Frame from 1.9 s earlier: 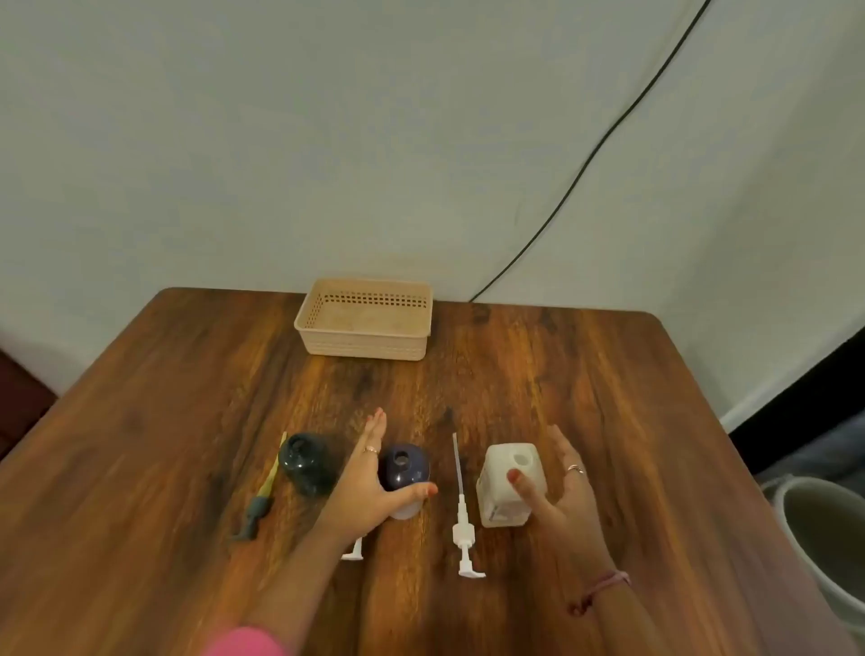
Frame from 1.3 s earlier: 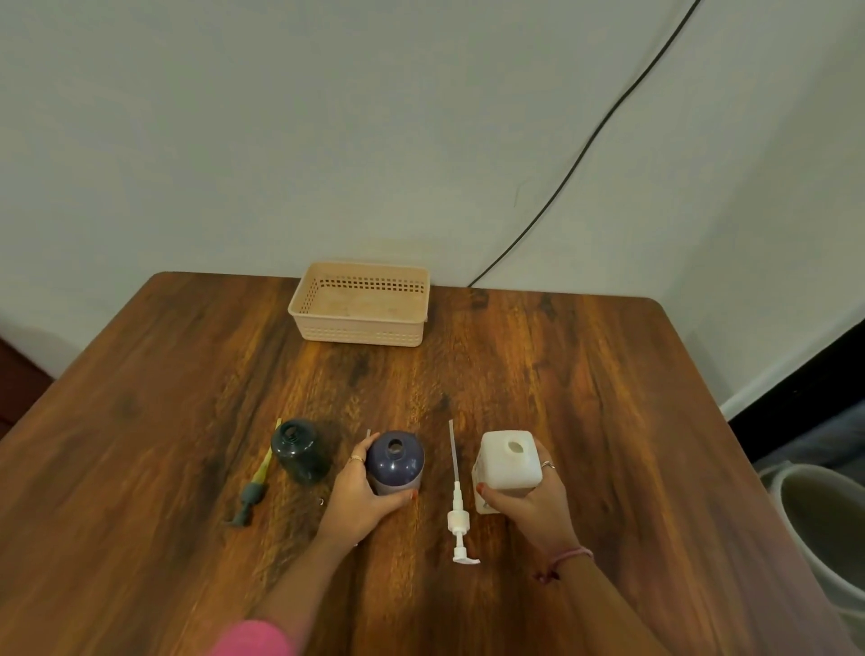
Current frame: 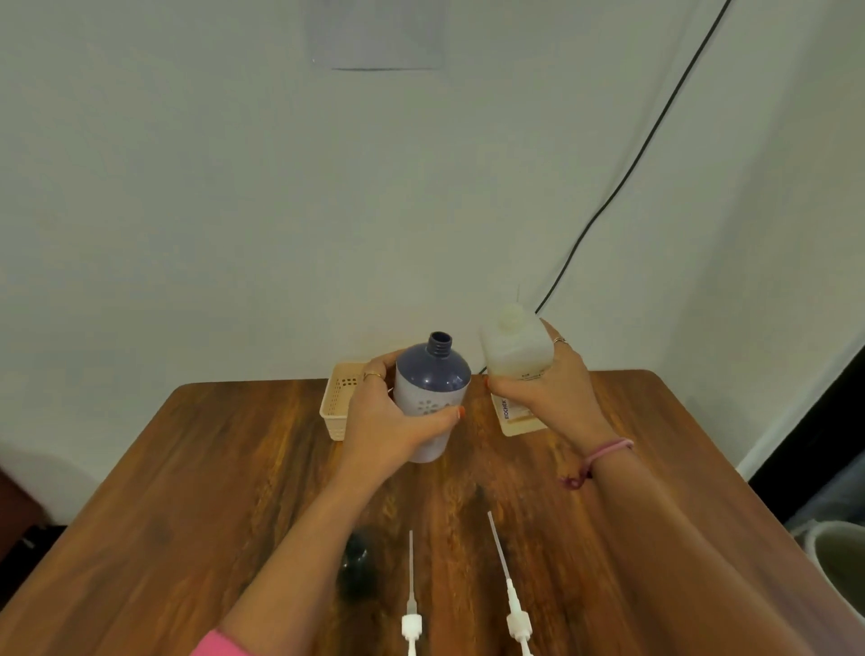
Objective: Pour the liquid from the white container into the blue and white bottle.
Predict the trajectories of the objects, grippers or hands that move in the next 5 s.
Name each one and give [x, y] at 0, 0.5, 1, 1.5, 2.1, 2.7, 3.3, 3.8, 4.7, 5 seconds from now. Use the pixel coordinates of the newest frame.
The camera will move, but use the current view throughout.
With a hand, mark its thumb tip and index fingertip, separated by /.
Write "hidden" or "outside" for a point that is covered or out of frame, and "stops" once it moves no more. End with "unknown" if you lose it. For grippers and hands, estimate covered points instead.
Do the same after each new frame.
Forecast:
white plastic container: [518, 365] [479, 299] [461, 283] [461, 275] [459, 271] [458, 270] [461, 269] [462, 271] stops
blue and white bottle: [430, 399] [393, 358] [373, 350] [369, 343] [371, 342] [372, 345] [372, 345] [374, 349] stops
left hand: [459, 410]/[409, 350] [430, 370]/[377, 307] [412, 361]/[357, 298] [411, 356]/[355, 291] [413, 354]/[356, 293] [413, 359]/[356, 296] [412, 359]/[356, 298] [414, 361]/[358, 301] stops
right hand: [483, 379]/[504, 325] [452, 339]/[476, 244] [439, 333]/[448, 222] [447, 326]/[446, 211] [449, 322]/[442, 209] [452, 320]/[441, 209] [455, 320]/[444, 208] [457, 323]/[444, 211] stops

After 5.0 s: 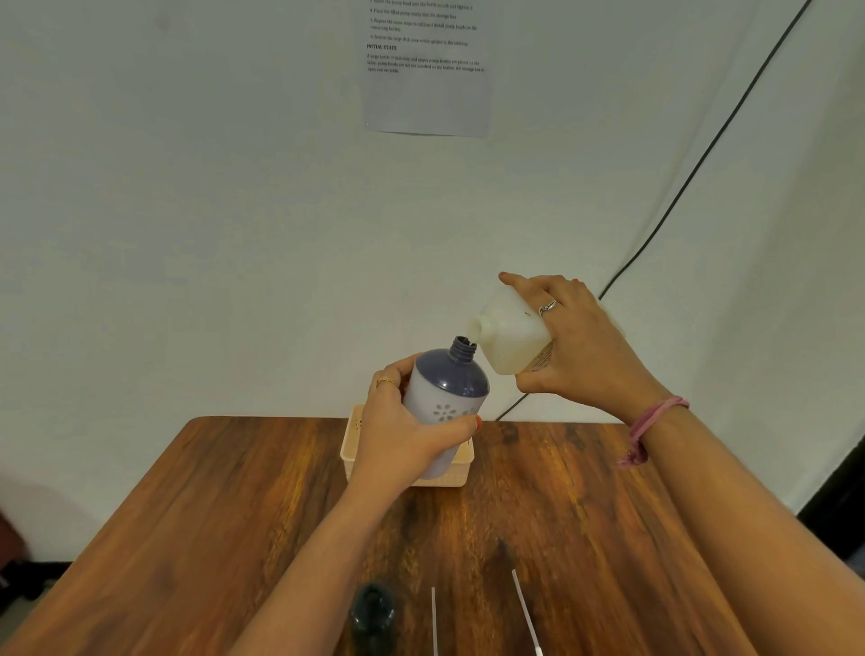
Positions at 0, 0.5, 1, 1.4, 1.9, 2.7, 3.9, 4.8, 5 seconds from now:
white plastic container: [528, 333] [533, 335] [535, 334] [537, 333] [542, 336] [547, 335] [552, 335] [555, 338] [556, 340]
blue and white bottle: [443, 406] [446, 410] [447, 411] [451, 412] [455, 415] [463, 418] [468, 420] stops
left hand: [478, 420]/[423, 356] [482, 424]/[427, 360] [482, 425]/[428, 363] [485, 426]/[430, 363] [489, 429]/[434, 365] [498, 432]/[443, 369] [502, 436]/[446, 372] [505, 439]/[448, 375] [507, 441]/[450, 376]
right hand: [517, 381]/[509, 276] [522, 382]/[512, 276] [523, 384]/[512, 278] [526, 385]/[514, 280] [530, 386]/[518, 282] [536, 387]/[523, 284] [539, 387]/[521, 284] [543, 391]/[525, 287] [544, 392]/[528, 289]

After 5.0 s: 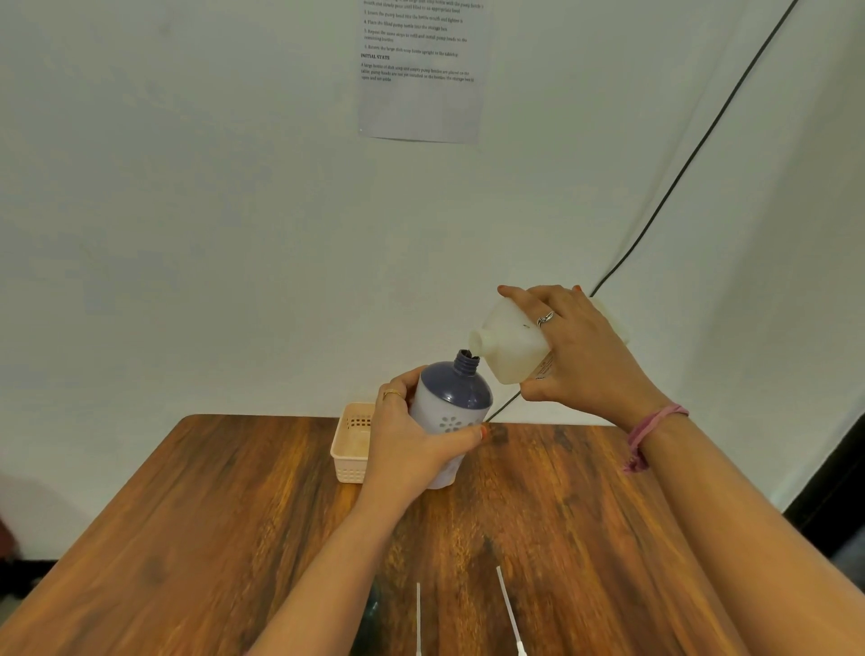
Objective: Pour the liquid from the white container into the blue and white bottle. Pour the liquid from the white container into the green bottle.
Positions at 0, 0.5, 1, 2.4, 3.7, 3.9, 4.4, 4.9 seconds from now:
white plastic container: [534, 338] [540, 352] [558, 377] [591, 522] [566, 535] [553, 533] [523, 519] [505, 442]
blue and white bottle: [449, 418] [456, 426] [481, 443] [486, 594] [478, 628] stops
green translucent bottle: [366, 619] [366, 619] [366, 619] [366, 619] [366, 619] [366, 619] [359, 589] [405, 461]
left hand: [485, 434]/[431, 371] [492, 442]/[442, 381] [518, 458]/[465, 392] [511, 618]/[464, 551] [373, 614]/[330, 587] [376, 628]/[313, 589] [383, 602]/[340, 563] [433, 482]/[392, 427]
right hand: [522, 388]/[507, 289] [526, 400]/[517, 297] [542, 423]/[540, 318] [566, 541]/[589, 474] [540, 549]/[567, 492] [528, 546]/[557, 491] [497, 533]/[528, 475] [473, 464]/[501, 390]

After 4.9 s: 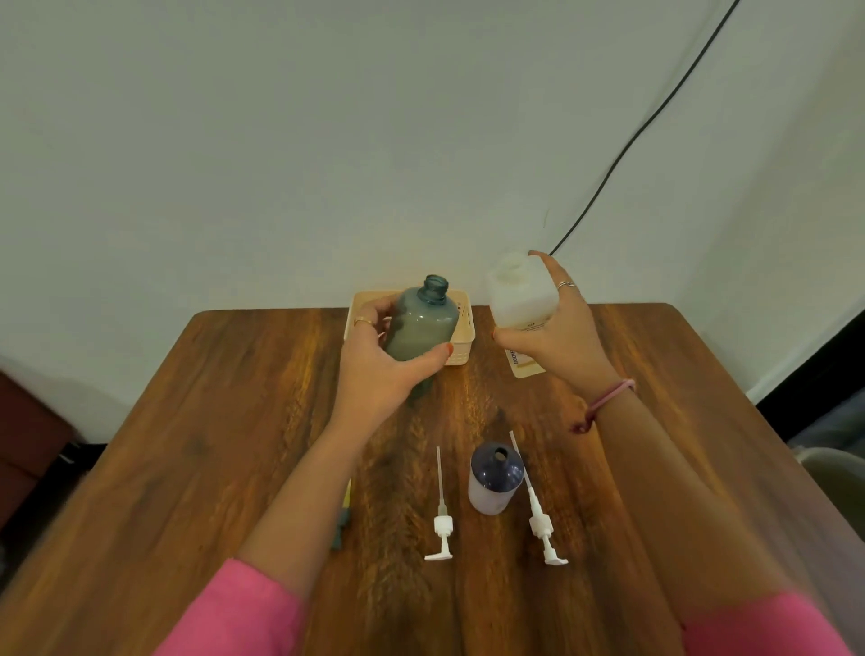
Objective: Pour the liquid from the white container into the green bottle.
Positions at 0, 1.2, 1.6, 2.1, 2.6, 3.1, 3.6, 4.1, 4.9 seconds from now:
white plastic container: [524, 310] [500, 158] [502, 153] [502, 150] [505, 148] [507, 146] stops
green translucent bottle: [420, 331] [407, 228] [407, 230] [405, 234] [407, 233] stops
left hand: [450, 352]/[404, 299] [446, 244]/[382, 183] [445, 245]/[382, 185] [443, 248]/[380, 190] [445, 249]/[382, 191] stops
right hand: [491, 333]/[522, 255] [478, 219]/[476, 84] [483, 214]/[473, 82] [487, 212]/[470, 83] [489, 209]/[472, 80] [488, 210]/[469, 82] [487, 209]/[468, 80] [490, 207]/[469, 81] [493, 205]/[468, 80]

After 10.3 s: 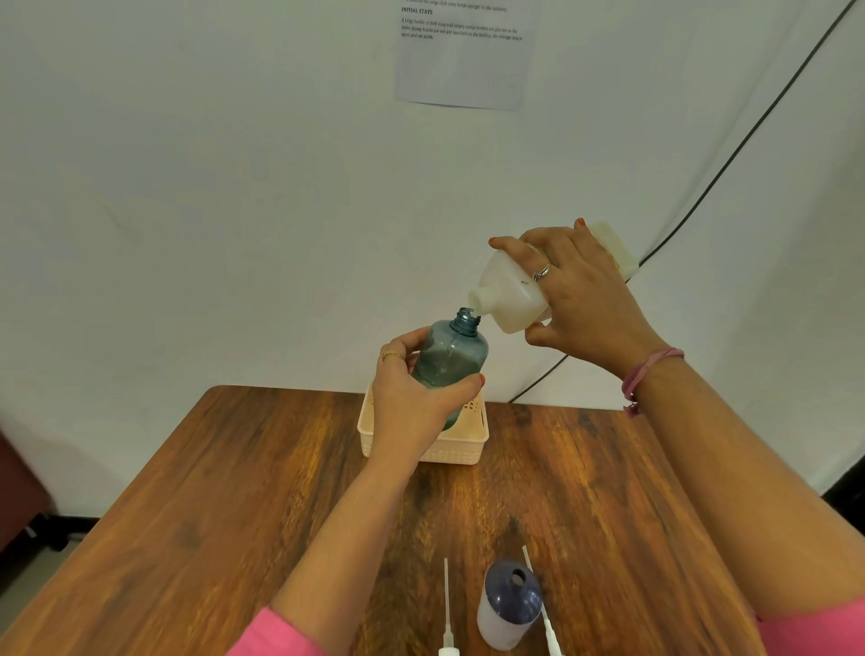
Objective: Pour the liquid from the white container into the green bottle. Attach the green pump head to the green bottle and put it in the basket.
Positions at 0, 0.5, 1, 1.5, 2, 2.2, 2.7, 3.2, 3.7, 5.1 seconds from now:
white plastic container: [542, 279] [544, 277] [543, 277] [543, 277] [541, 283] [538, 294] [530, 342] [559, 409] [587, 479] [629, 599]
green translucent bottle: [449, 367] [449, 367] [449, 367] [449, 369] [449, 372] [448, 375] [449, 391] [437, 443] [414, 542] [401, 598]
left hand: [483, 381]/[430, 328] [484, 380]/[431, 327] [483, 380]/[430, 328] [483, 380]/[430, 328] [484, 383]/[430, 333] [482, 386]/[429, 335] [480, 401]/[430, 354] [464, 463]/[418, 417] [439, 561]/[397, 520] outside/[362, 623]
right hand: [530, 328]/[503, 240] [529, 327]/[502, 240] [529, 328]/[502, 240] [530, 328]/[501, 239] [526, 332]/[504, 244] [522, 343]/[506, 250] [507, 385]/[520, 288] [531, 431]/[564, 354] [559, 500]/[593, 431] [607, 617]/[637, 555]

